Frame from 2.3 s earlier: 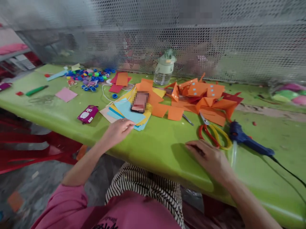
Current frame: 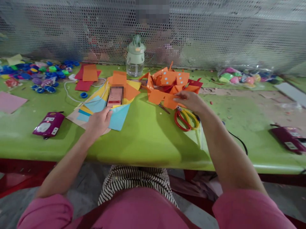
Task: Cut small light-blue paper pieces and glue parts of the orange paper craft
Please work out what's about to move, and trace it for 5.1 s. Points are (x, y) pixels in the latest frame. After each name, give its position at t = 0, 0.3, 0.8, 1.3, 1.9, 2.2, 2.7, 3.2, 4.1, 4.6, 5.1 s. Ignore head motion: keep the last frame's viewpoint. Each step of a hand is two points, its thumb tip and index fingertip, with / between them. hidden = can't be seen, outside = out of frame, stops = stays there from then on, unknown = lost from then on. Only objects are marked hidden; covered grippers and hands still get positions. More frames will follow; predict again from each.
light-blue paper sheet: (113, 113) (102, 110) (103, 109) (104, 110) (99, 112) (85, 127) (152, 139) (156, 137) stops
left hand: (111, 112)/(112, 111) (117, 121)/(115, 116) (107, 122)/(108, 123) (95, 122)/(93, 123) (98, 122)/(88, 124) (97, 138)/(96, 139) (143, 147)/(142, 149) (147, 153)/(144, 154) (144, 143)/(141, 145) (143, 143)/(141, 143) (140, 142)/(141, 139)
right hand: (174, 100)/(173, 98) (169, 100)/(170, 91) (137, 129)/(135, 125) (138, 130)/(135, 127) (138, 128)/(136, 127) (139, 130)/(135, 119) (161, 150)/(157, 147) (161, 156)/(158, 153) (160, 147)/(161, 146) stops

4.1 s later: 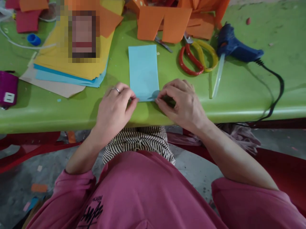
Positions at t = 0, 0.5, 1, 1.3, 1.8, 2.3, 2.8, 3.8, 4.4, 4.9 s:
left hand: (134, 98)/(131, 101) (133, 99)/(131, 100) (130, 98)/(131, 95) (147, 118)/(156, 103) (157, 126)/(153, 101) (156, 126)/(155, 103) (139, 125)/(136, 99) (152, 124)/(147, 102) (155, 120)/(140, 99) (149, 125)/(140, 100)
right hand: (157, 99)/(158, 100) (156, 99)/(158, 99) (155, 100)/(160, 99) (156, 100)/(160, 99) (156, 98)/(159, 98) (163, 104)/(153, 103) (163, 107)/(152, 104) (159, 112)/(155, 99) (148, 113)/(146, 99) (153, 112)/(155, 100)

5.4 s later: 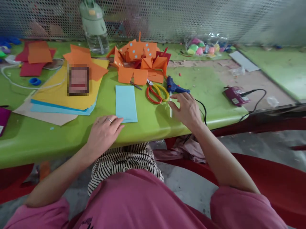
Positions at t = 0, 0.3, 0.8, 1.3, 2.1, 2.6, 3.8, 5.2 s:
light-blue paper sheet: (126, 103) (120, 103) (119, 103) (118, 98) (100, 96) (100, 105) (97, 108) (113, 119)
red-and-yellow-handled scissors: (155, 91) (154, 90) (157, 104) (164, 110) (149, 133) (146, 134) (142, 132) (144, 135)
left hand: (122, 124)/(122, 120) (120, 123)/(119, 121) (123, 122)/(123, 122) (120, 98)/(114, 100) (115, 90)/(113, 97) (119, 100)/(115, 105) (114, 102)/(111, 108) (117, 103)/(114, 104)
right hand: (169, 100)/(169, 97) (157, 96)/(159, 89) (163, 110)/(164, 109) (164, 118)/(162, 113) (152, 153)/(145, 143) (150, 152)/(143, 144) (148, 149)/(139, 142) (146, 148)/(144, 142)

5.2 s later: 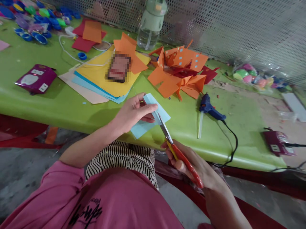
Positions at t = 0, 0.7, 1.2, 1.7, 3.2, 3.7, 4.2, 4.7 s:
light-blue paper sheet: (149, 119) (149, 119) (150, 119) (147, 120) (139, 127) (139, 128) (136, 131) (137, 132)
left hand: (163, 105)/(154, 104) (163, 105)/(154, 104) (163, 105)/(155, 106) (160, 106)/(154, 107) (155, 110)/(147, 111) (157, 111)/(148, 112) (158, 116)/(152, 116) (160, 120)/(153, 119)
right hand: (176, 162)/(165, 153) (176, 162)/(168, 155) (177, 161)/(164, 151) (175, 161)/(164, 152) (171, 160)/(168, 157) (175, 161)/(169, 160) stops

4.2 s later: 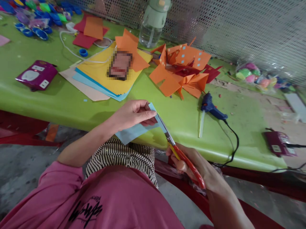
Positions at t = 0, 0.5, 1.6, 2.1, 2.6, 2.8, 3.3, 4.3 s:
light-blue paper sheet: (137, 129) (137, 130) (139, 132) (138, 132) (138, 132) (138, 130) (132, 129) (143, 90)
red-and-yellow-handled scissors: (175, 148) (176, 148) (175, 149) (175, 148) (176, 147) (176, 140) (182, 119) (194, 116)
narrow light-blue paper strip: hidden hidden hidden hidden hidden (161, 118) (155, 108) (159, 87)
left hand: (160, 115)/(153, 115) (162, 118)/(154, 117) (159, 115)/(152, 115) (156, 116)/(153, 117) (158, 117)/(154, 117) (158, 110)/(154, 111) (151, 97)/(147, 100) (155, 74)/(146, 78)
right hand: (174, 160)/(170, 159) (172, 161)/(171, 159) (172, 161)/(171, 159) (172, 160)/(173, 160) (172, 159)/(173, 158) (172, 148)/(173, 150) (176, 123)/(181, 118) (155, 91)/(154, 86)

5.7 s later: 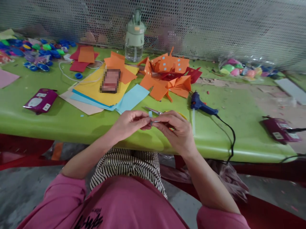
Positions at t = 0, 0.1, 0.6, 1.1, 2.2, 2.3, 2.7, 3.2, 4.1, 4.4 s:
narrow light-blue paper strip: (151, 116) (152, 116) (151, 119) (151, 120) (149, 117) (151, 117) (149, 120) (152, 122) stops
left hand: (156, 120)/(151, 122) (156, 121)/(152, 123) (152, 128)/(152, 126) (152, 126)/(151, 128) (151, 115)/(149, 117) (152, 116)/(149, 117) (152, 119)/(146, 122) (154, 123)/(149, 124) (150, 126)/(150, 124) (151, 125)/(150, 124)
right hand: (153, 123)/(151, 120) (153, 121)/(152, 116) (151, 122)/(152, 119) (151, 120)/(151, 121) (154, 120)/(156, 124) (155, 120)/(157, 124) (159, 127)/(155, 125) (157, 130)/(150, 132) (152, 124)/(153, 123) (152, 123)/(152, 121)

